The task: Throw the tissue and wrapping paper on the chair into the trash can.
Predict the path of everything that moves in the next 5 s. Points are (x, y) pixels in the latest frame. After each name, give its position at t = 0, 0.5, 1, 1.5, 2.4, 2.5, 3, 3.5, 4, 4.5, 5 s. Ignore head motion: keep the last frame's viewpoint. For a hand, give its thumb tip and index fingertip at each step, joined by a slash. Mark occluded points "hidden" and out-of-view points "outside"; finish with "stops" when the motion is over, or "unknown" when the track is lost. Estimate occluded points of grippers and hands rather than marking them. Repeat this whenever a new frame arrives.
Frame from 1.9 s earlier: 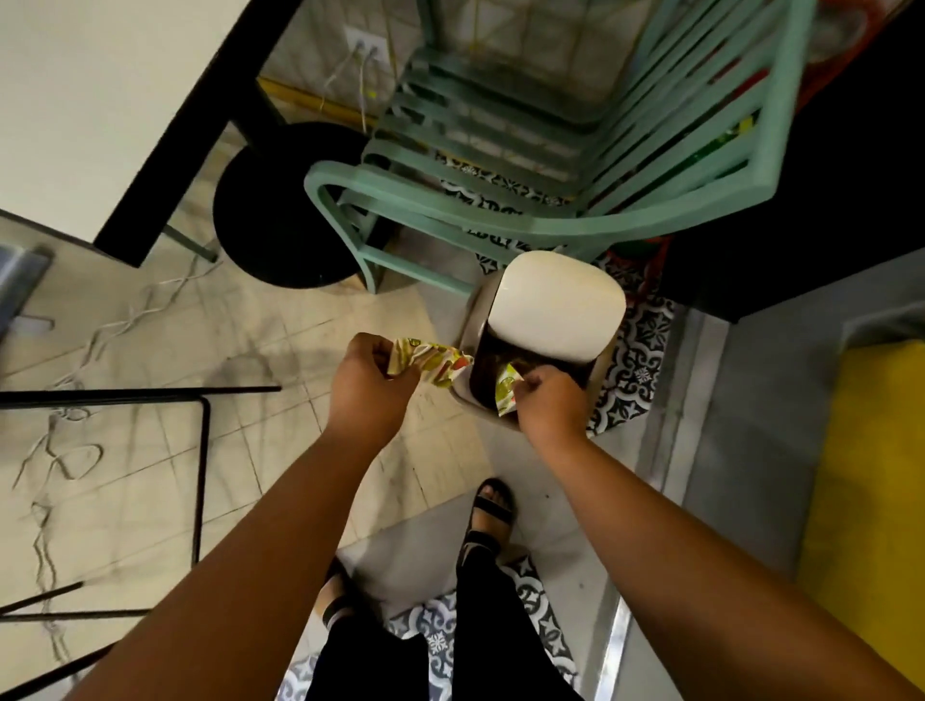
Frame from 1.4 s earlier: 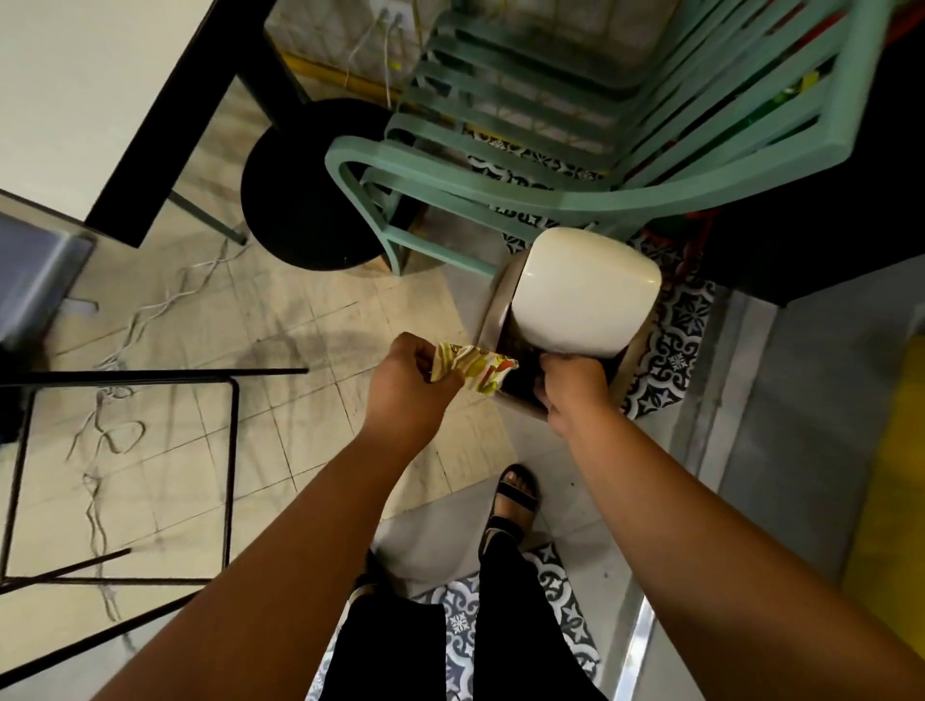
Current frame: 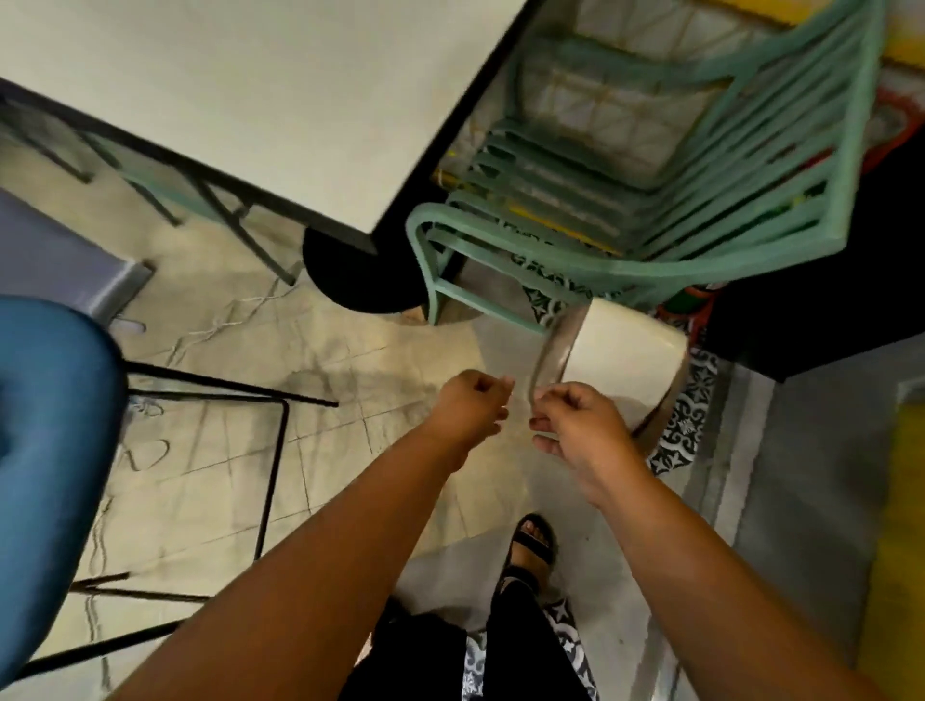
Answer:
crushed white paper cup: hidden outside outside outside outside outside outside (121, 352) (509, 402) (606, 426) hidden
crushed dotted paper cup: hidden outside outside outside outside outside outside (40, 335) (420, 362) (546, 377) (544, 359)
left hand: (511, 376)/(505, 392) outside outside outside outside outside outside outside (396, 370)/(384, 345) (544, 376)/(531, 354) (541, 349)/(531, 328)
right hand: (536, 391)/(533, 391) (13, 376)/(27, 380) outside outside outside outside outside (146, 357)/(165, 351) (523, 418)/(525, 420) (620, 428)/(623, 443) (592, 388)/(588, 387)

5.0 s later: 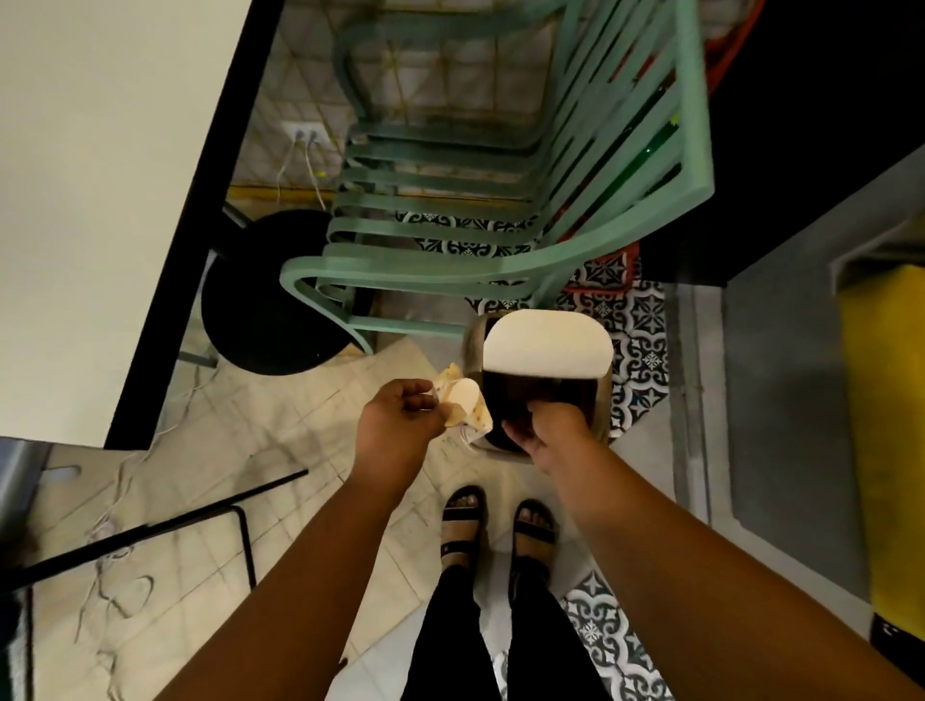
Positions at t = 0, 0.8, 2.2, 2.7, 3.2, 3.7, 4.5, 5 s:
white trash can swing lid: (546, 344) (539, 338) (534, 379) stops
crushed dotted paper cup: (462, 400) (548, 431) hidden hidden hidden hidden hidden hidden
left hand: (447, 404)/(431, 382) (540, 433)/(540, 409) (109, 525)/(146, 521) outside outside outside outside outside
right hand: (526, 407)/(525, 402) (597, 465)/(586, 469) (155, 525)/(157, 533) outside outside outside outside outside

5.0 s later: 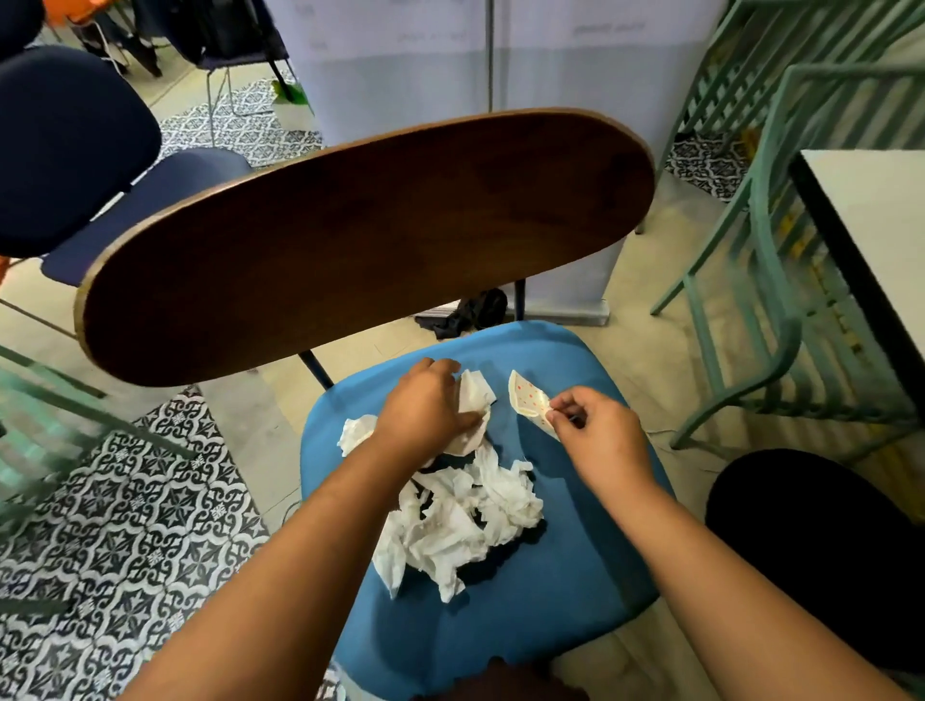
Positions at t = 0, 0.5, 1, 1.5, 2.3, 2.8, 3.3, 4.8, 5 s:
flattened dotted paper cup: (530, 402) (610, 528) outside outside outside hidden hidden hidden hidden
crumpled cream paper cup: (468, 422) (509, 489) outside outside outside outside outside hidden hidden
left hand: (484, 412)/(459, 362) (524, 494)/(508, 439) outside outside outside outside outside outside outside
right hand: (553, 413)/(552, 409) (627, 562)/(631, 556) outside outside outside outside outside outside outside

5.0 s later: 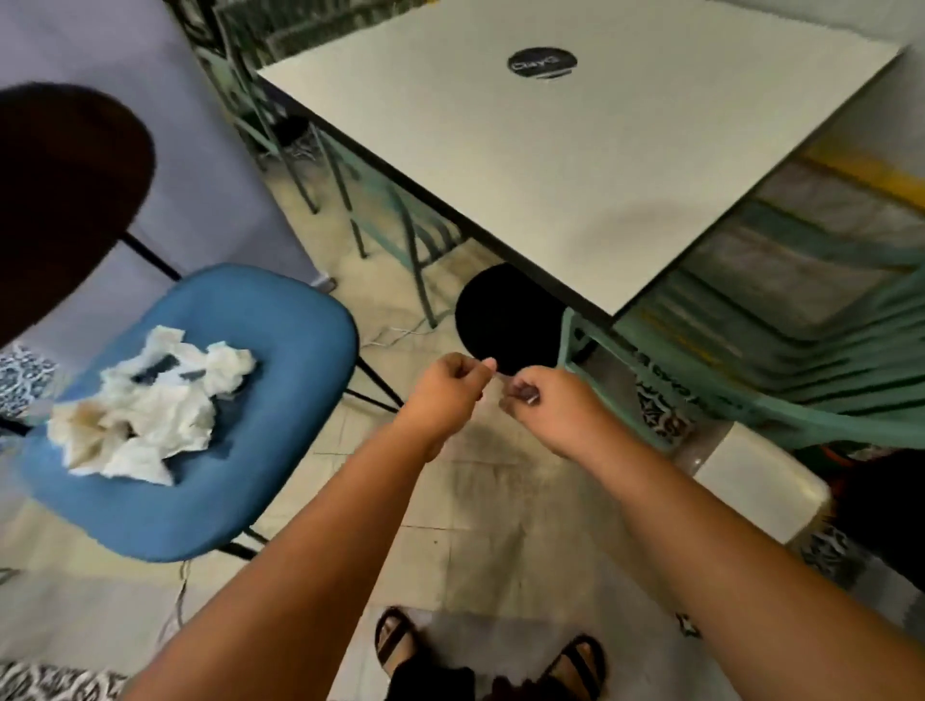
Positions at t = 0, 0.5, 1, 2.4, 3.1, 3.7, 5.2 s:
white trash can swing lid: (762, 481) (762, 481) (762, 481) (762, 481) (762, 481) (762, 481) (760, 461)
twisted white tissue: (224, 366) (224, 366) (214, 368) (206, 290) (246, 276) (470, 342) hidden
long white tissue: (153, 348) (153, 348) (153, 348) (155, 311) (188, 278) (410, 324) (676, 469)
left hand: (493, 359)/(488, 377) (97, 353)/(106, 364) (68, 334)/(82, 342) (128, 299)/(126, 291) (144, 263)/(149, 253) (390, 312)/(397, 304) (691, 458)/(691, 448)
right hand: (497, 400)/(502, 395) (229, 408)/(227, 394) (207, 376)/(221, 353) (210, 293)/(214, 290) (227, 293)/(236, 276) (449, 363)/(456, 345) (700, 515)/(694, 517)

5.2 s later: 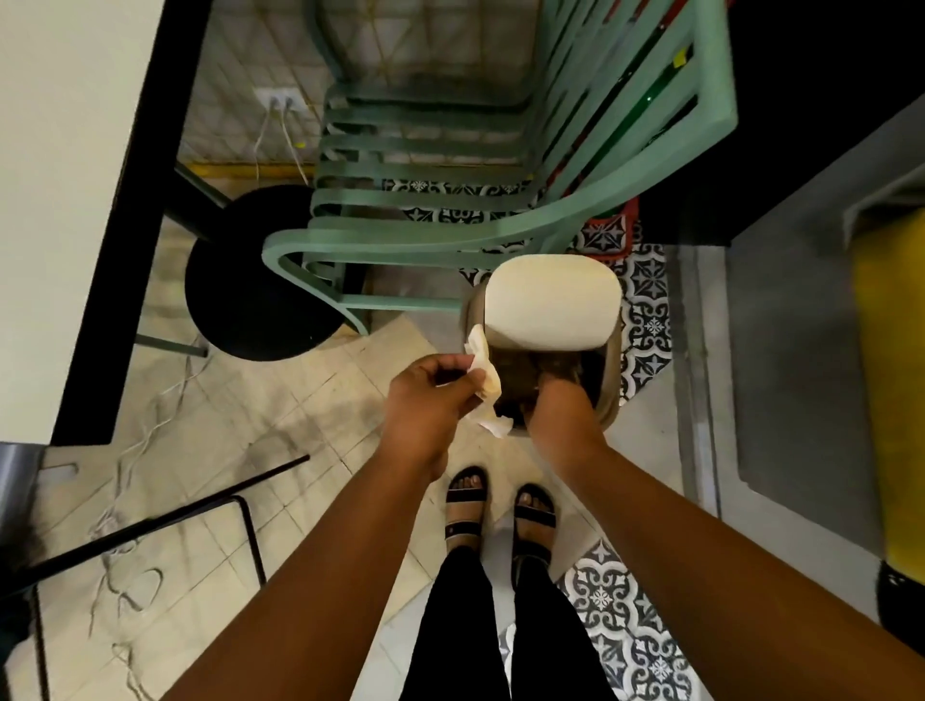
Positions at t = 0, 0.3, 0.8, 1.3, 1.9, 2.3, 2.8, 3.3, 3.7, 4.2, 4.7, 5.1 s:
white trash can swing lid: (552, 302) (548, 329) (539, 304) (550, 335) stops
long white tissue: (484, 379) (547, 380) (545, 397) hidden hidden hidden hidden hidden hidden hidden hidden hidden
crumpled white tissue: outside outside outside outside outside outside outside outside outside outside (87, 576) (468, 428)
small wadded white tissue: outside outside outside outside outside outside outside outside outside outside (42, 597) (358, 423)
left hand: (479, 375)/(474, 361) (545, 376)/(541, 364) (548, 363)/(548, 356) (530, 388)/(531, 393) outside outside outside outside outside outside (11, 665)/(22, 632) (354, 460)/(345, 446)
right hand: (536, 401)/(534, 402) (573, 416)/(564, 406) (614, 447)/(618, 426) (560, 413)/(560, 386) outside/(3, 590) outside outside outside outside outside (96, 616)/(81, 621) (484, 449)/(486, 445)

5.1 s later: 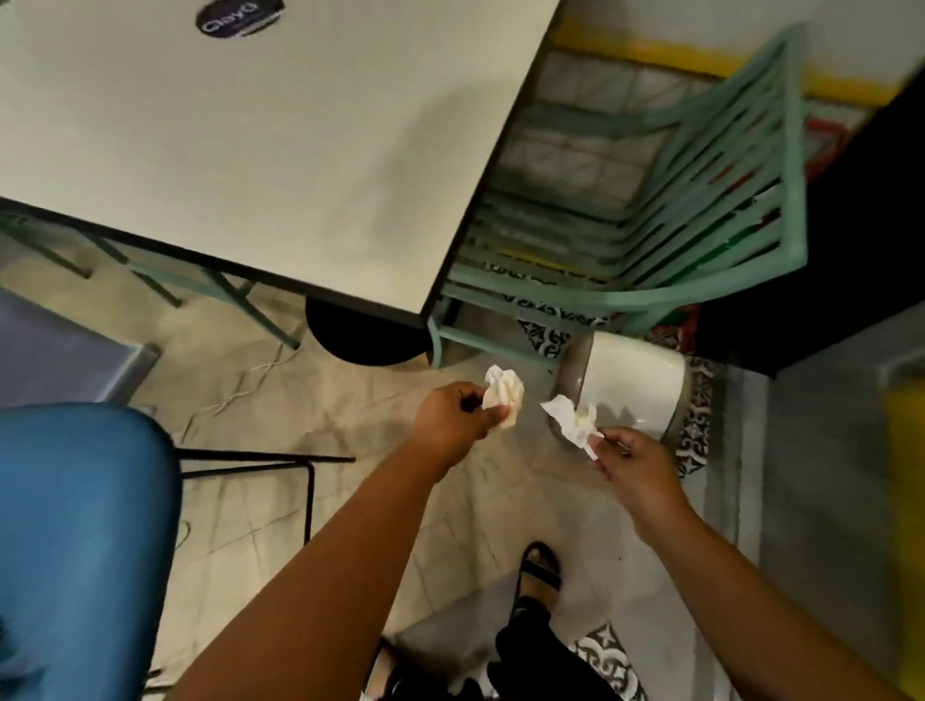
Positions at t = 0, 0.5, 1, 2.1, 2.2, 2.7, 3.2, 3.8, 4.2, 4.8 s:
white trash can swing lid: (630, 387) (642, 359) (642, 366) (619, 362) (625, 362) (639, 370) (639, 370) hidden hidden hidden
crumpled white tissue: (574, 423) (611, 413) hidden hidden hidden hidden hidden hidden hidden hidden
small wadded white tissue: (503, 393) (568, 375) (582, 389) hidden hidden hidden hidden hidden hidden hidden
left hand: (506, 411)/(497, 403) (575, 383)/(564, 380) (587, 394)/(580, 384) (641, 417)/(629, 413) (652, 423)/(638, 423) (601, 388)/(594, 407) (187, 421)/(203, 426) outside outside outside
right hand: (590, 436)/(588, 437) (628, 415)/(625, 411) (608, 411)/(613, 406) (686, 495)/(688, 485) (682, 487)/(684, 477) (624, 414)/(625, 405) (253, 454)/(262, 429) outside outside outside

